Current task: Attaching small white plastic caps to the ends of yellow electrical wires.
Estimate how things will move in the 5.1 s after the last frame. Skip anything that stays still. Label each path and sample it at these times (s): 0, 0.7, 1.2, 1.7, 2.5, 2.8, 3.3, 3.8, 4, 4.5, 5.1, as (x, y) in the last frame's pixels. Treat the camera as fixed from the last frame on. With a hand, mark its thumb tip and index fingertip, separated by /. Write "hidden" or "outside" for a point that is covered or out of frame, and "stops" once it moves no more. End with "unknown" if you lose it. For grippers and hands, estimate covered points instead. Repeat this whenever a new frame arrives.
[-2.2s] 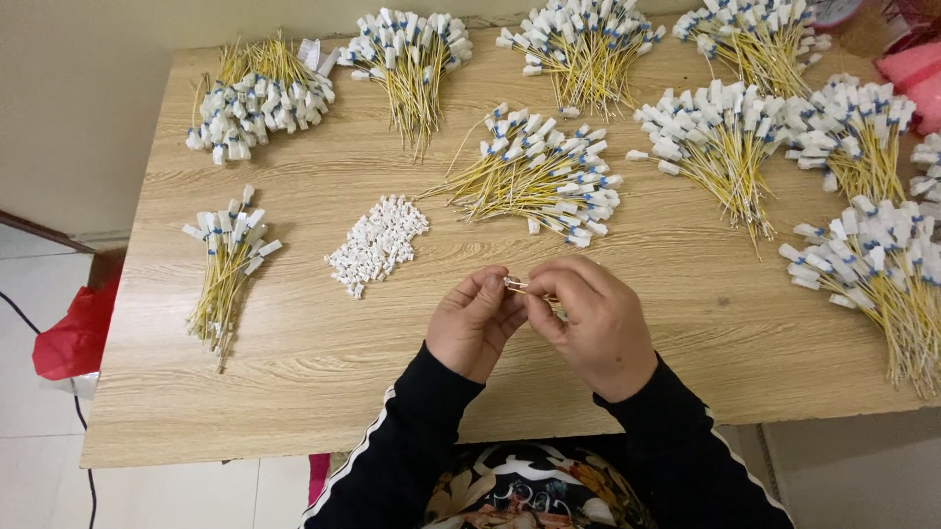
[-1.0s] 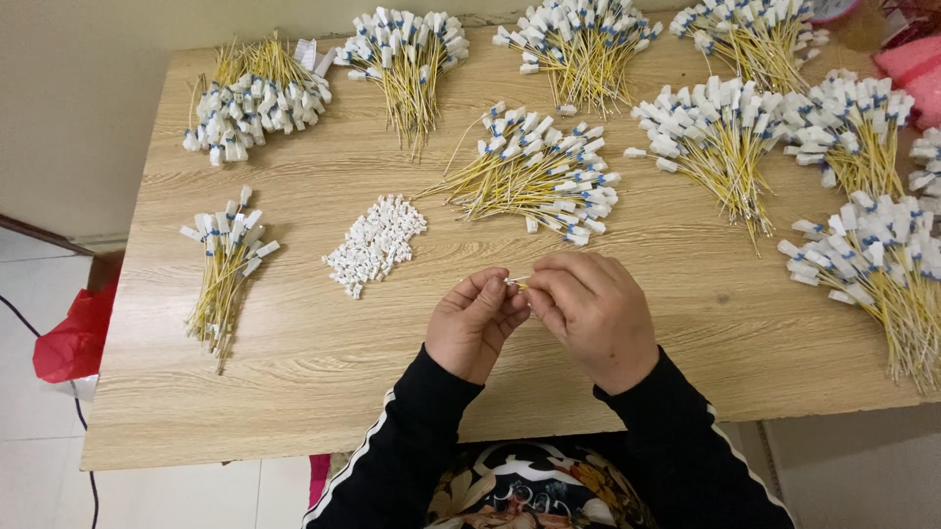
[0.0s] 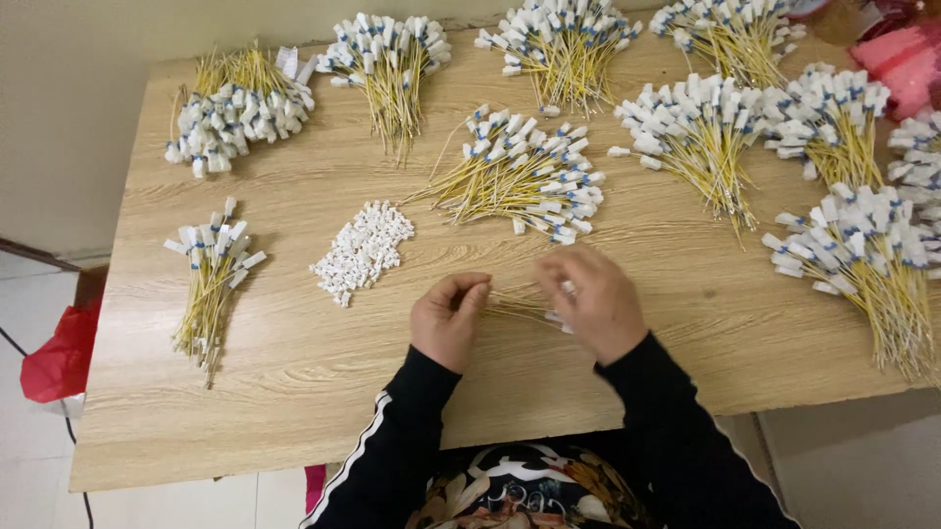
yellow wire with white connector: hidden (551, 230) (548, 270) (517, 289) (513, 292) (516, 292) (518, 290) (539, 299) stops
left hand: (486, 286)/(487, 278) (487, 285)/(487, 274) (548, 273)/(546, 262) (496, 288)/(499, 290) (416, 271)/(401, 259) (404, 264)/(396, 263) (390, 267)/(392, 263) (484, 282)/(486, 265) (487, 284)/(494, 272) stops
right hand: (548, 284)/(541, 268) (566, 246)/(571, 234) (566, 275)/(561, 264) (543, 273)/(535, 265) (512, 292)/(514, 291) (517, 292)/(520, 294) (513, 294)/(511, 292) (511, 295)/(518, 296) stops

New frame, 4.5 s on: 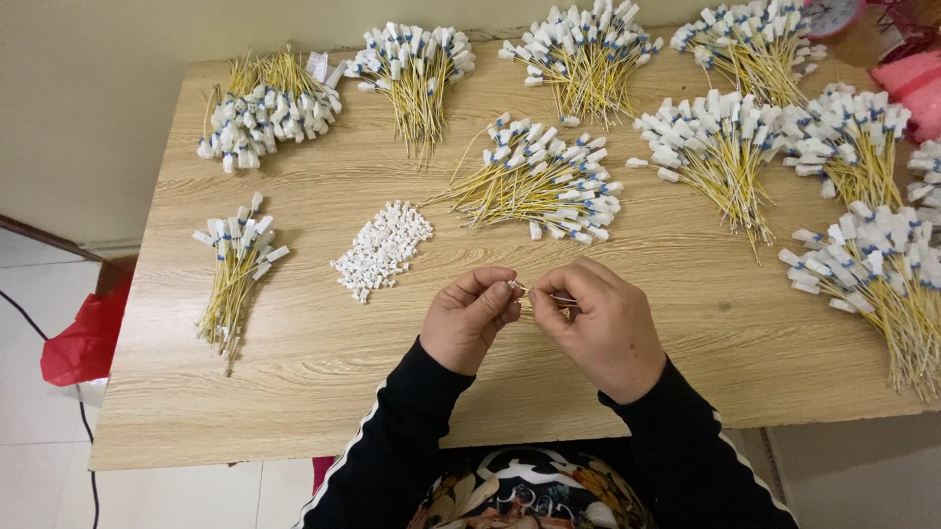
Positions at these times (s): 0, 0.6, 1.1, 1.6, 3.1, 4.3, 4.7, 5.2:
yellow wire with white connector: (559, 300) (558, 301) (558, 304) (555, 302) (533, 281) hidden hidden hidden
yellow wire with white connector: hidden hidden hidden hidden hidden hidden (561, 232) (570, 270)
left hand: (506, 286)/(511, 275) (508, 291)/(508, 278) (511, 295)/(509, 282) (514, 300)/(512, 286) (501, 285)/(509, 270) (489, 296)/(485, 282) (486, 298)/(475, 275) (569, 272)/(568, 240)
right hand: (533, 292)/(540, 299) (533, 291)/(542, 296) (534, 294)/(541, 303) (532, 297)/(538, 303) (531, 291)/(539, 295) (566, 277)/(565, 272) (575, 249)/(584, 235) (590, 275)/(597, 265)

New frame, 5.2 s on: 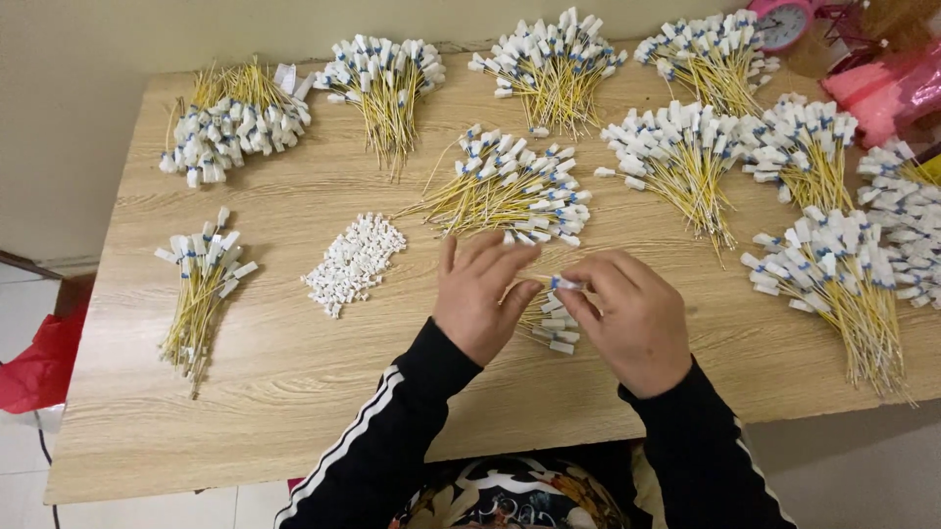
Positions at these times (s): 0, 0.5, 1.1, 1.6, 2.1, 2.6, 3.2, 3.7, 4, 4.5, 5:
yellow wire with white connector: (541, 281) (521, 283) (498, 311) (523, 317) (526, 309) (537, 306) (536, 309) (532, 310) (533, 311) (534, 307) (548, 279)
small white plastic cap: hidden hidden hidden hidden hidden (485, 291) (491, 297) (492, 298) (491, 299) (494, 297) (513, 269)
left hand: (541, 283)/(539, 251) (463, 299)/(468, 299) (491, 316)/(489, 315) (384, 282)/(370, 276) (432, 281)/(428, 273) (479, 295)/(488, 281) (482, 298)/(493, 285) (483, 299)/(494, 286) (484, 299)/(495, 286) (487, 299)/(496, 285) (506, 269)/(514, 256)
right hand: (561, 285)/(568, 275) (595, 281)/(594, 272) (498, 310)/(495, 307) (513, 299)/(510, 301) (509, 302)/(510, 297) (513, 304)/(518, 300) (517, 302)/(518, 306) (516, 303)/(518, 312) (520, 304)/(522, 313) (520, 301)/(522, 308) (529, 274)/(530, 272)

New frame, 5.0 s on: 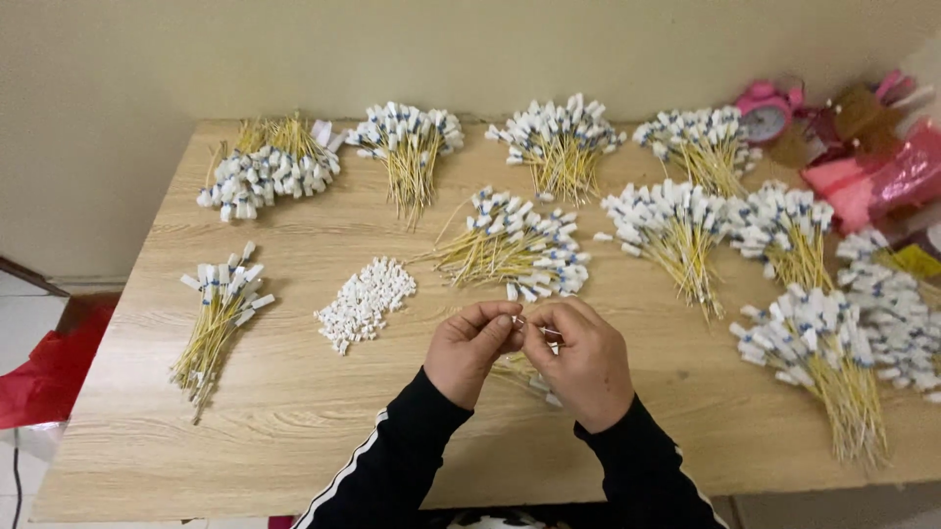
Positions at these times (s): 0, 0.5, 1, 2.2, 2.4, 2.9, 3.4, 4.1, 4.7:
yellow wire with white connector: (547, 331) (548, 293) (547, 297) (537, 308) (532, 314) hidden hidden hidden hidden
yellow wire with white connector: hidden hidden hidden hidden hidden (466, 210) (494, 207) (520, 323) (502, 355)
small white plastic cap: (515, 319) (527, 285) (525, 295) (520, 307) (516, 312) hidden hidden hidden hidden
left hand: (508, 319)/(517, 307) (518, 287)/(528, 275) (517, 293)/(525, 283) (517, 306)/(524, 294) (511, 311)/(518, 299) (468, 210)/(452, 202) (490, 228)/(493, 224) (498, 325)/(499, 327) (495, 360)/(494, 363)
right hand: (530, 324)/(532, 322) (543, 298)/(541, 293) (551, 297)/(550, 300) (538, 305)/(538, 311) (531, 310)/(532, 316) (503, 352)/(516, 357) (540, 283)/(546, 264) (557, 305)/(566, 293) (507, 349)/(504, 351)

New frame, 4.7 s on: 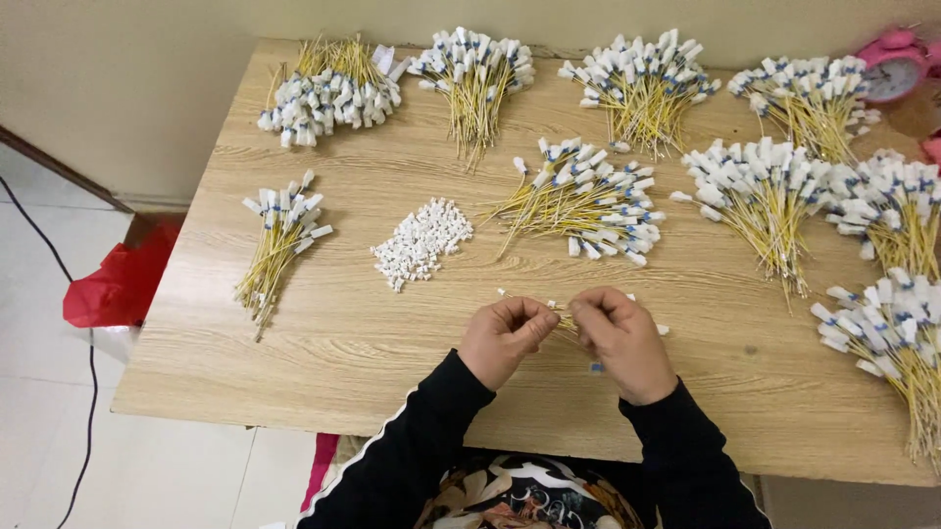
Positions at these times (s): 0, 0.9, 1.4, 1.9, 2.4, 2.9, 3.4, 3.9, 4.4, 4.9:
yellow wire with white connector: (566, 313) (599, 310) (615, 304) (607, 305) (594, 305) (573, 291) (582, 286) (591, 295) hidden hidden
left hand: (558, 317)/(554, 320) (501, 264)/(499, 255) (557, 277)/(569, 271) (555, 280)/(569, 281) (557, 281)/(566, 284) (549, 270)/(557, 266) (554, 271)/(560, 265) (561, 277)/(561, 271) (528, 185)/(517, 178) (520, 184)/(515, 193)
right hand: (574, 307)/(570, 308) (582, 296)/(582, 293) (594, 297)/(599, 297) (596, 294)/(601, 302) (588, 296)/(593, 305) (583, 303)/(581, 292) (595, 286)/(600, 294) (587, 285)/(593, 293) (565, 320)/(569, 314) (577, 291)/(584, 293)

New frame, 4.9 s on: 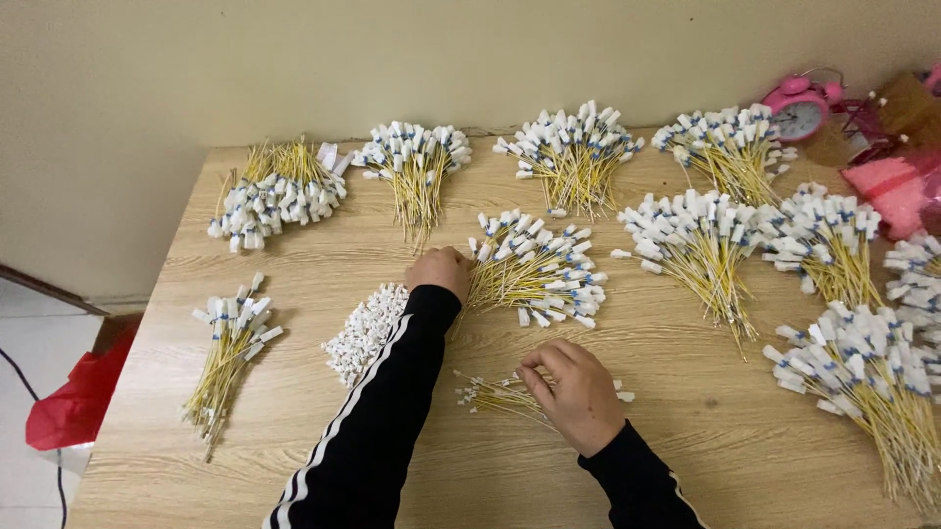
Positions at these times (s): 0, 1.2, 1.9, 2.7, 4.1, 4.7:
yellow wire with white connector: hidden (537, 379) (507, 393) (524, 382) (529, 376) (515, 383)
left hand: (463, 259)/(462, 267) (537, 383)/(540, 379) (502, 403)/(497, 400) (421, 317)/(419, 309) (517, 376)/(520, 369) (485, 357)/(503, 350)
right hand: (520, 369)/(529, 370) (565, 354)/(566, 328) (511, 404)/(507, 402) (521, 387)/(519, 386) (532, 376)/(532, 374) (519, 392)/(519, 394)

